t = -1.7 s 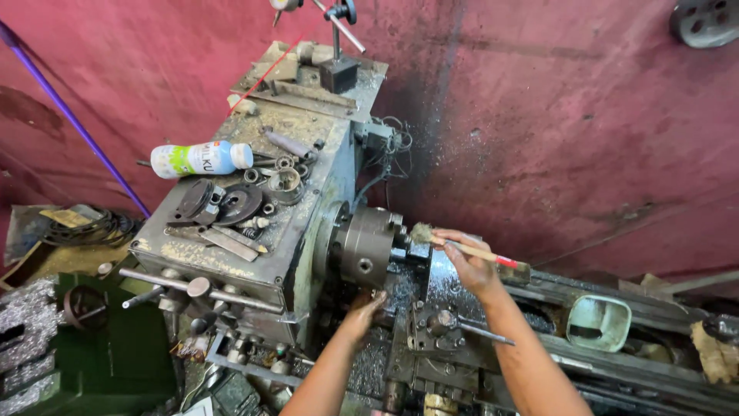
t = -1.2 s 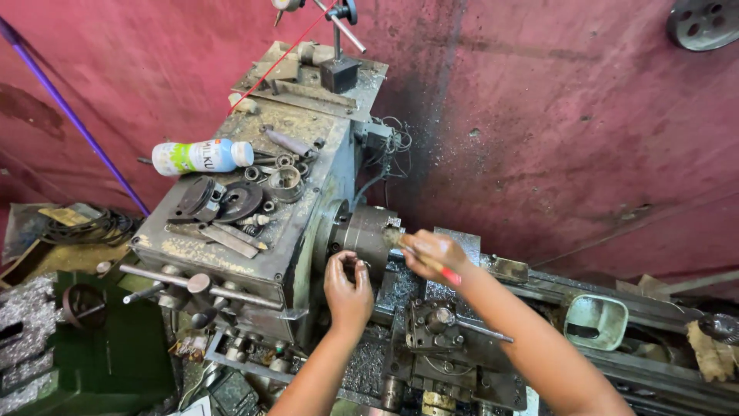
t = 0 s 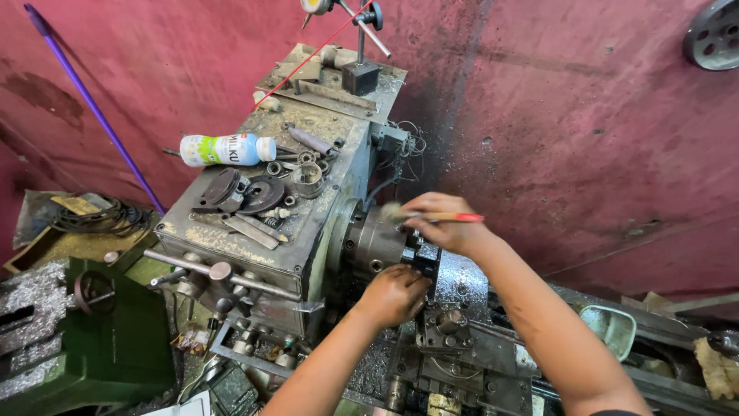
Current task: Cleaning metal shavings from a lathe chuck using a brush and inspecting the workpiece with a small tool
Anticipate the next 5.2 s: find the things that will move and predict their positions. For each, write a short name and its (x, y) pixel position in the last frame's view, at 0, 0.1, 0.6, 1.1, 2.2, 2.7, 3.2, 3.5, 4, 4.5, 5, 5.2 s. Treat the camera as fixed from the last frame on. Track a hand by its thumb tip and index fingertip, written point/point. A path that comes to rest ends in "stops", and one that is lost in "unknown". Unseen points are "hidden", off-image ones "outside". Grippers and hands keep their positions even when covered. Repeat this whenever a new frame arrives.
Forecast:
wooden paintbrush with red tip: (431, 216) (401, 228) (404, 213) (444, 192) (422, 230) (420, 251) (403, 204) (405, 216) (453, 227) (431, 225) (418, 258) (402, 261)
left hand: (425, 294)/(426, 285) (424, 293)/(426, 281) (398, 271)/(398, 258) (412, 248)/(406, 213) (392, 301)/(391, 290) (394, 262)/(371, 238) (404, 260)/(371, 225) (404, 261)/(374, 228) (408, 286)/(381, 255) (413, 247)/(411, 229) (397, 288)/(398, 270) (394, 299)/(396, 280)
right hand: (406, 221)/(403, 212) (385, 239)/(381, 231) (388, 225)/(385, 215) (434, 191)/(430, 190) (417, 235)/(412, 226) (415, 260)/(406, 248) (396, 213)/(391, 205) (402, 229)/(394, 219) (451, 233)/(440, 225) (424, 233)/(416, 225) (442, 262)/(402, 257) (415, 254)/(387, 256)

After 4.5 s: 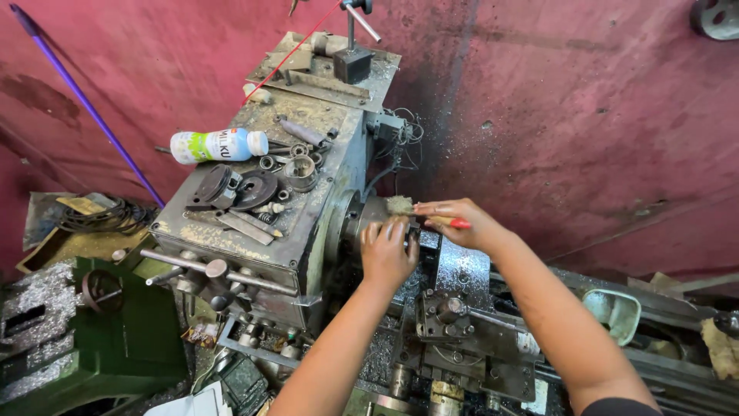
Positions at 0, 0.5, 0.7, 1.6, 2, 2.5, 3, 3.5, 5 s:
wooden paintbrush with red tip: (428, 215) (416, 248) (400, 253) (405, 261) (406, 263) (438, 258) (448, 249) (453, 223) (451, 227)
left hand: (411, 238)/(408, 220) (396, 279)/(396, 262) (393, 290)/(394, 271) (383, 313)/(386, 288) (385, 289)/(385, 271) (394, 212)/(397, 199) (398, 196)/(413, 199) stops
right hand: (421, 223)/(413, 215) (440, 252)/(400, 248) (413, 244)/(384, 248) (392, 258)/(388, 254) (424, 264)/(395, 261) (444, 266)/(429, 256) (446, 263)/(432, 253) (447, 231)/(439, 226) (442, 225)/(438, 223)

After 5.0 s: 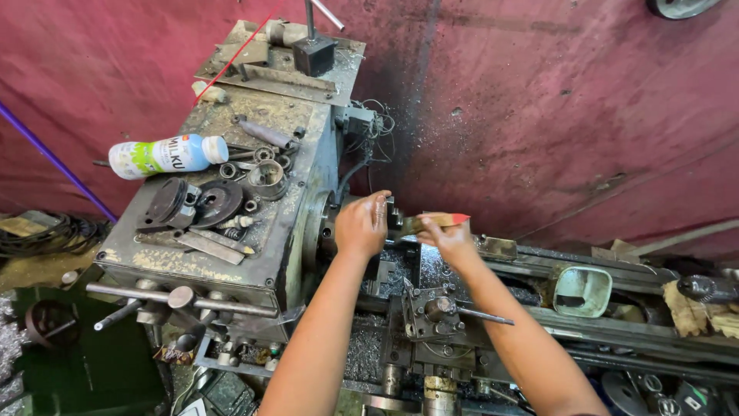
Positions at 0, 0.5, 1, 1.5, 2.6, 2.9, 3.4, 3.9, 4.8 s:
wooden paintbrush with red tip: (432, 222) (435, 242) (427, 245) (429, 235) (423, 253) (435, 249) (444, 239) (427, 247) (415, 216)
round metal lathe chuck: (359, 229) (361, 230) (359, 231) (359, 227) (363, 229) (377, 231) (371, 229) (368, 226) (357, 233)
left hand: (380, 198)/(391, 195) (380, 197)/(390, 195) (386, 204)/(392, 194) (390, 214)/(389, 185) (390, 217)/(386, 198) (388, 244)/(383, 219) (382, 258)/(379, 246) (384, 269)/(378, 268) (368, 187)/(377, 177)
right hand: (423, 220)/(419, 218) (431, 236)/(424, 235) (414, 246)/(406, 241) (411, 236)/(408, 230) (413, 262)/(407, 250) (424, 254)/(423, 248) (431, 246)/(430, 239) (425, 256)/(419, 249) (406, 221)/(405, 217)

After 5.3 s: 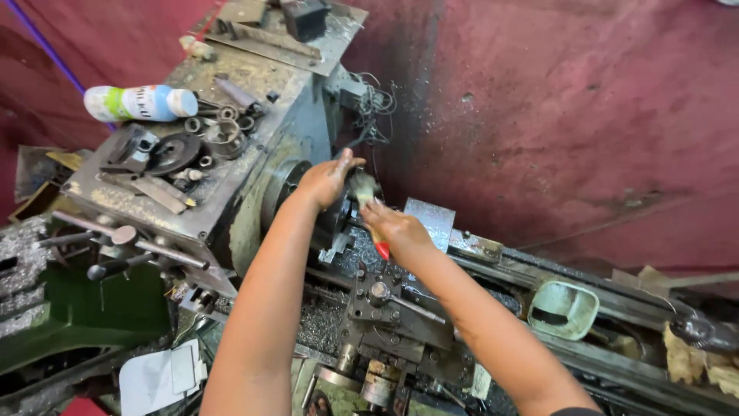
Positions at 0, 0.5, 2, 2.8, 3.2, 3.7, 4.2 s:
wooden paintbrush with red tip: (372, 216) (373, 235) (374, 216) (383, 216) (384, 203) (412, 198) (390, 207)
left hand: (346, 149)/(364, 165) (352, 149)/(362, 163) (348, 295)/(331, 251) (329, 197)/(337, 181) (343, 128)/(367, 158) (359, 135)/(363, 169) (328, 210)/(341, 181)
right hand: (369, 228)/(362, 212) (389, 247)/(364, 239) (382, 232)/(365, 216) (385, 227)/(369, 215) (385, 215)/(366, 207) (404, 205)/(396, 196) (383, 214)/(375, 210)

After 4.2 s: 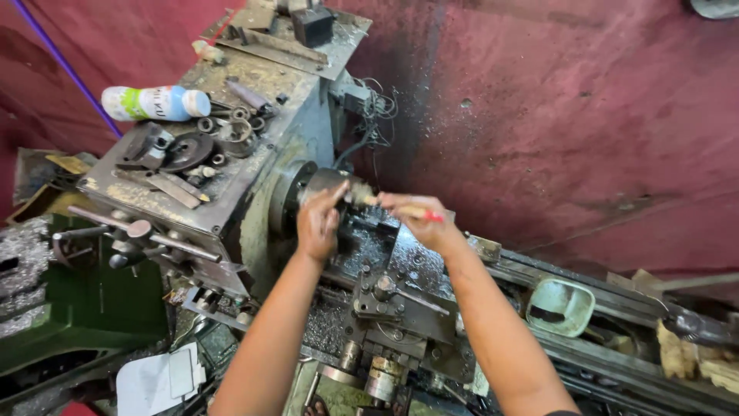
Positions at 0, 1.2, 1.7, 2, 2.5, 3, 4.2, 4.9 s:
wooden paintbrush with red tip: (395, 206) (384, 221) (359, 193) (344, 190) (377, 173) (395, 175) (405, 171) (401, 197)
left hand: (336, 209)/(347, 182) (340, 285)/(333, 246) (339, 284)/(333, 246) (340, 284)/(333, 246) (340, 282)/(332, 246) (341, 280)/(332, 246) (370, 199)/(362, 172) (346, 223)/(346, 198)
right hand: (388, 213)/(380, 209) (373, 227)/(366, 222) (365, 212)/(350, 202) (338, 204)/(338, 199) (372, 179)/(371, 175) (388, 175)/(381, 172) (401, 165)/(395, 164) (393, 195)/(386, 195)

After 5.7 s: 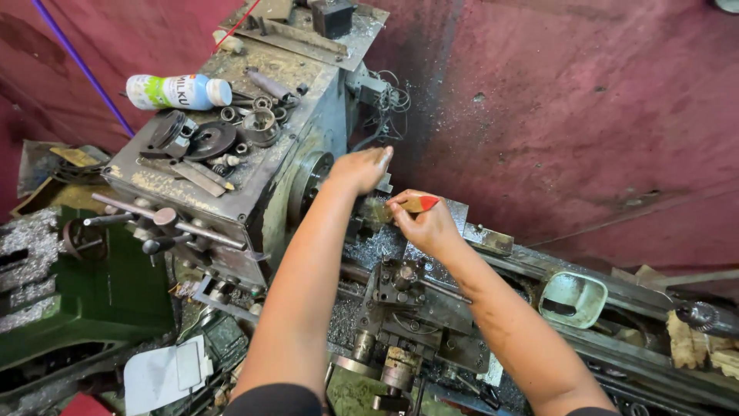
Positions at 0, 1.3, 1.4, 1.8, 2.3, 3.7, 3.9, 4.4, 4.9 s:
wooden paintbrush with red tip: (400, 207) (392, 189) (387, 192) (388, 194) (375, 178) (390, 196) (395, 187) (396, 193) (381, 188)
left hand: (394, 146)/(384, 156) (359, 136)/(381, 155) (351, 139)/(379, 150) (359, 139)/(381, 157) (355, 138)/(381, 155) (359, 157)/(379, 157) (360, 171)/(374, 159) (358, 217)/(358, 184) (348, 187)/(346, 170)
right hand: (394, 204)/(388, 205) (392, 199)/(383, 191) (388, 202)/(379, 194) (391, 216)/(377, 197) (374, 189)/(368, 189) (397, 214)/(375, 198) (384, 189)/(378, 176) (389, 197)/(386, 189) (373, 191)/(365, 186)

